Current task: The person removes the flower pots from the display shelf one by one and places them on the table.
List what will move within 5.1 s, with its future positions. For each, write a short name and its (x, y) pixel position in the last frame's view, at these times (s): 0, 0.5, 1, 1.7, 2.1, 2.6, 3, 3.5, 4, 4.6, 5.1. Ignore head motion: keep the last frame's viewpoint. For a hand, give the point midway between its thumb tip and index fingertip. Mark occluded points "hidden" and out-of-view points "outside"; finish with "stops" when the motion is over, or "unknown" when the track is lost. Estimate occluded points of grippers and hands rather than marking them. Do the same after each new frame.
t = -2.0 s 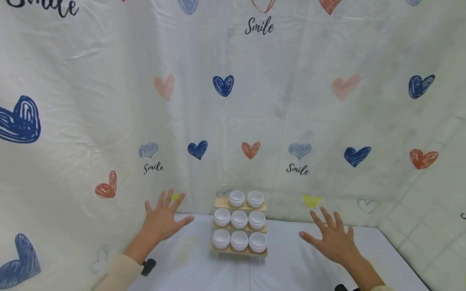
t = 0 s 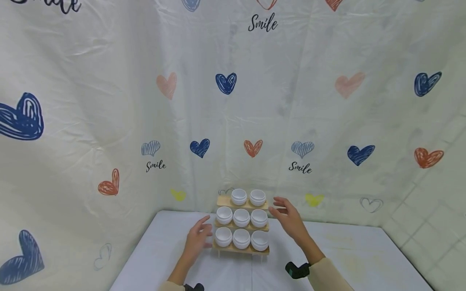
small white flower pot: (258, 197) (258, 197) (258, 197) (257, 197) (257, 197) (257, 197) (258, 197) (260, 197) (260, 197) (267, 198) (275, 200)
right hand: (278, 202) (274, 198) (269, 198) (266, 197) (264, 197) (263, 197) (265, 197) (266, 198) (267, 198) (274, 198) (281, 201)

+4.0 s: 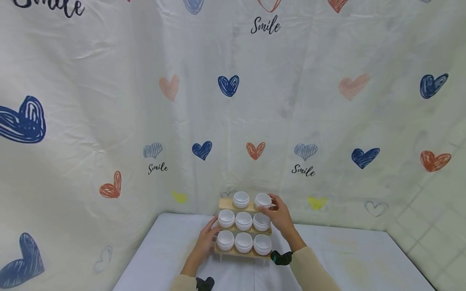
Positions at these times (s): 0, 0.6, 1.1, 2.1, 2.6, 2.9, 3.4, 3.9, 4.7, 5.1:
small white flower pot: (263, 200) (270, 201) (278, 204) (287, 211) (291, 217) (293, 221) (294, 225) (294, 228) (292, 232) (290, 233)
right hand: (270, 201) (276, 201) (283, 204) (293, 211) (297, 216) (299, 220) (300, 225) (300, 228) (297, 232) (296, 234)

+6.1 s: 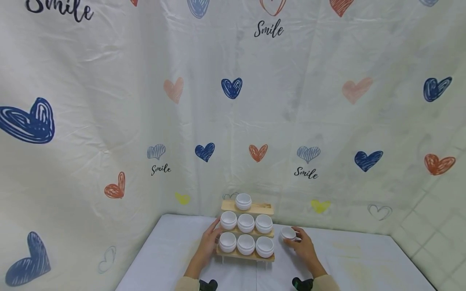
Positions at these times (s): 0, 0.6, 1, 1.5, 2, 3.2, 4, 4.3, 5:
right hand: (295, 235) (291, 237) (291, 236) (290, 237) (290, 236) (295, 236) (303, 237) (299, 231) (289, 219)

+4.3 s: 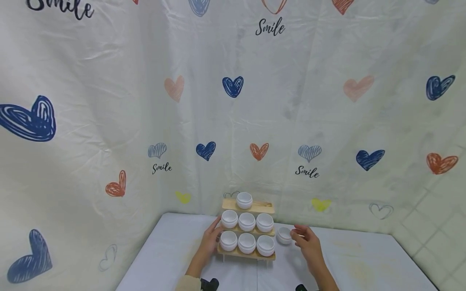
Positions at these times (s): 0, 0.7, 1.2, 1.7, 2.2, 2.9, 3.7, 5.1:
right hand: (300, 230) (290, 218) (283, 212) (277, 203) (271, 199) (261, 198) (254, 199) (251, 201)

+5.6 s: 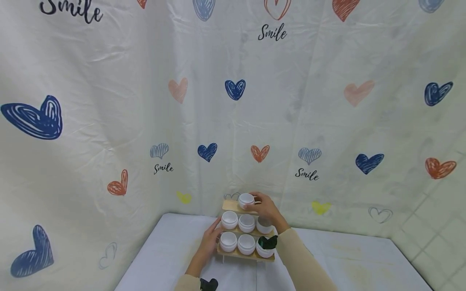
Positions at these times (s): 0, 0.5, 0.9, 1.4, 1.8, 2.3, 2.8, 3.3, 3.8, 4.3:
small white flower pot: (246, 201) (250, 201) (255, 199) (257, 199) (258, 199) (260, 199) (264, 200) (268, 203) (274, 207) (280, 214)
right hand: (252, 202) (256, 201) (261, 199) (263, 198) (264, 198) (267, 199) (271, 200) (274, 202) (280, 208) (286, 213)

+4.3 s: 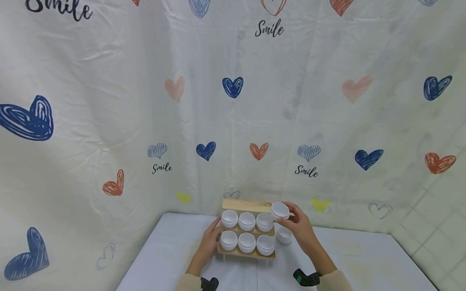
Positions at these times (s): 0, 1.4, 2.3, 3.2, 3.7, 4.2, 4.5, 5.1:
small white flower pot: (280, 212) (288, 222) (293, 223) (297, 227) (300, 229) (303, 231) (304, 233) (305, 235)
right hand: (285, 211) (295, 222) (300, 223) (304, 226) (306, 229) (309, 232) (311, 233) (312, 235)

